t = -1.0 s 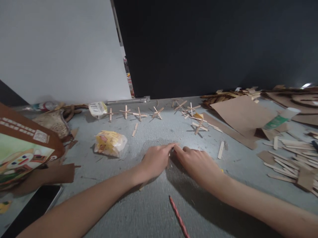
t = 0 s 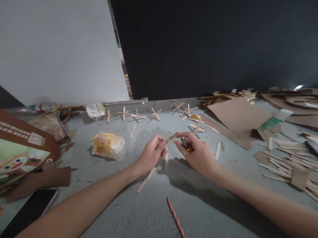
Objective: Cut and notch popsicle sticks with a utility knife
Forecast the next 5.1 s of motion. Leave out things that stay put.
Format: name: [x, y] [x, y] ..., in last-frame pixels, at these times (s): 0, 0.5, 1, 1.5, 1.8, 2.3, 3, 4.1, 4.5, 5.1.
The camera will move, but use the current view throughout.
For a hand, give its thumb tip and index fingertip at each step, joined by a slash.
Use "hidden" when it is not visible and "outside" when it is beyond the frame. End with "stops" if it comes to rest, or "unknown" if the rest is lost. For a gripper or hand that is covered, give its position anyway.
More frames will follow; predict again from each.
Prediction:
black and yellow utility knife: [187, 144] [188, 143] [185, 143] [179, 149] [180, 152] [182, 158] [188, 169] [187, 167] [187, 168] [175, 154]
left hand: [168, 140]/[165, 145] [172, 145]/[171, 147] [170, 143]/[168, 142] [169, 145]/[165, 129] [173, 148]/[168, 134] [172, 153]/[169, 135] [169, 152]/[170, 135] [172, 150]/[168, 133] [169, 151]/[169, 133] [169, 152]/[169, 133]
right hand: [175, 143]/[175, 139] [174, 141]/[176, 141] [178, 142]/[181, 141] [174, 149]/[173, 155] [175, 152]/[173, 157] [179, 156]/[173, 157] [177, 154]/[174, 161] [178, 154]/[175, 161] [177, 156]/[171, 158] [179, 160]/[171, 157]

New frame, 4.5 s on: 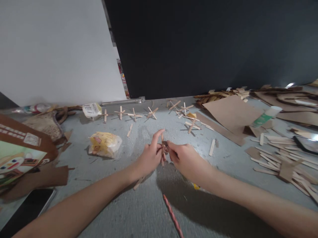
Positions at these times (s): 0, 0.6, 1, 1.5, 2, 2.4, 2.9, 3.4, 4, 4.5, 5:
black and yellow utility knife: [182, 164] [171, 152] [193, 172] [187, 166] [181, 149] [184, 142] [184, 161] [185, 162] [187, 167] [182, 166] [179, 167]
short wooden popsicle stick: [163, 141] [163, 141] [163, 140] [163, 140] [163, 145] [167, 141] [163, 134] [165, 135] [164, 138] stops
left hand: [165, 148]/[165, 131] [165, 150]/[165, 132] [166, 148]/[164, 130] [170, 146]/[163, 127] [165, 147]/[167, 139] [169, 145]/[166, 153] [164, 141]/[162, 152] [164, 142]/[163, 151] [164, 142]/[162, 152] [164, 139]/[161, 150] [164, 138]/[161, 149]
right hand: [172, 153]/[167, 156] [174, 157]/[167, 155] [175, 153]/[173, 162] [174, 151]/[172, 157] [165, 138]/[166, 138] [169, 131]/[172, 135] [168, 143]/[173, 153] [168, 142]/[173, 153] [165, 142]/[168, 152] [163, 141]/[167, 150] [161, 141]/[167, 149]

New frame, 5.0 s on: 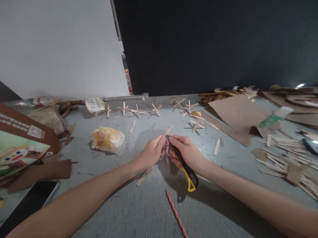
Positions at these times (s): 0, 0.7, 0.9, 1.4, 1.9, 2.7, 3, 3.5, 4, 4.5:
black and yellow utility knife: [183, 165] [181, 166] [182, 166] [183, 163] [186, 151] [180, 140] [176, 143] [174, 143] [188, 132] [189, 135]
left hand: [169, 135]/[165, 146] [168, 135]/[164, 147] [167, 135]/[164, 146] [166, 136]/[166, 147] [170, 139]/[166, 149] [170, 145]/[169, 151] [171, 141]/[170, 150] [171, 142]/[171, 149] [171, 138]/[170, 147] [174, 141]/[169, 146]
right hand: [166, 138]/[171, 147] [165, 140]/[170, 151] [165, 140]/[171, 151] [166, 139]/[171, 148] [171, 134]/[174, 140] [169, 137]/[169, 141] [171, 142]/[168, 140] [171, 144]/[168, 141] [177, 127]/[177, 131] [174, 129]/[174, 126]

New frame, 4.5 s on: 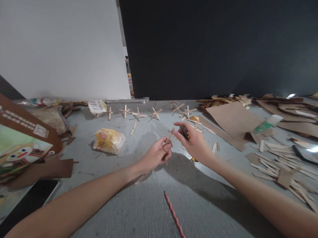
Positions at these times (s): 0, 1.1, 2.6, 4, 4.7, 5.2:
black and yellow utility knife: [187, 138] [188, 137] [187, 168] [186, 173] [184, 172] [168, 152]
short wooden popsicle stick: [169, 136] [171, 142] [164, 140] [168, 143] [166, 142] [165, 144]
left hand: [174, 143]/[169, 148] [172, 152]/[172, 132] [166, 150]/[165, 131] [166, 153]/[171, 134] [166, 152]/[170, 134] [167, 153]/[167, 136]
right hand: [174, 132]/[174, 129] [178, 134]/[181, 137] [170, 147]/[173, 155] [176, 158]/[173, 163] [176, 160]/[173, 163] [173, 163]/[169, 159]

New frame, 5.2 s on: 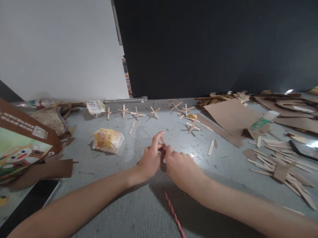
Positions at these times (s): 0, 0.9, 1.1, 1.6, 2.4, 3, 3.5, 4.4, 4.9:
black and yellow utility knife: [166, 151] [167, 152] [168, 151] [187, 162] [186, 163] [189, 162] [188, 161] [188, 158] [187, 156]
left hand: [165, 151]/[165, 134] [167, 151]/[168, 136] [165, 146]/[163, 128] [166, 145]/[162, 127] [166, 146]/[164, 129] [167, 145]/[164, 129] [168, 145]/[165, 129] [165, 149]/[166, 131] [167, 148]/[166, 131]
right hand: [171, 161]/[167, 157] [176, 160]/[170, 159] [177, 158]/[171, 157] [172, 145]/[170, 153] [173, 147]/[170, 153] [172, 146]/[170, 154] [172, 145]/[172, 154] [168, 145]/[174, 152] [168, 145]/[175, 152]

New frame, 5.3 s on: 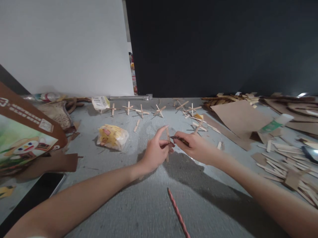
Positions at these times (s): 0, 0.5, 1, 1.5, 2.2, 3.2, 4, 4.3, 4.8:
black and yellow utility knife: [185, 142] [181, 142] [180, 142] [177, 143] [179, 143] [185, 138] hidden hidden hidden
short wooden popsicle stick: [168, 136] [170, 136] [168, 137] [167, 136] [167, 135] [164, 131] [171, 138] [169, 142] [167, 142]
left hand: [173, 144]/[169, 127] [172, 147]/[168, 127] [170, 147]/[168, 128] [170, 144]/[167, 127] [170, 146]/[167, 127] [173, 138]/[159, 120] [174, 148]/[173, 130] [171, 149]/[173, 132] [172, 150]/[172, 135]
right hand: [175, 141]/[177, 146] [171, 142]/[170, 140] [171, 141]/[170, 141] [171, 141]/[169, 142] [171, 141]/[170, 141] [176, 136]/[175, 135] [182, 140]/[176, 141] [182, 141]/[177, 142] [180, 143]/[177, 143]

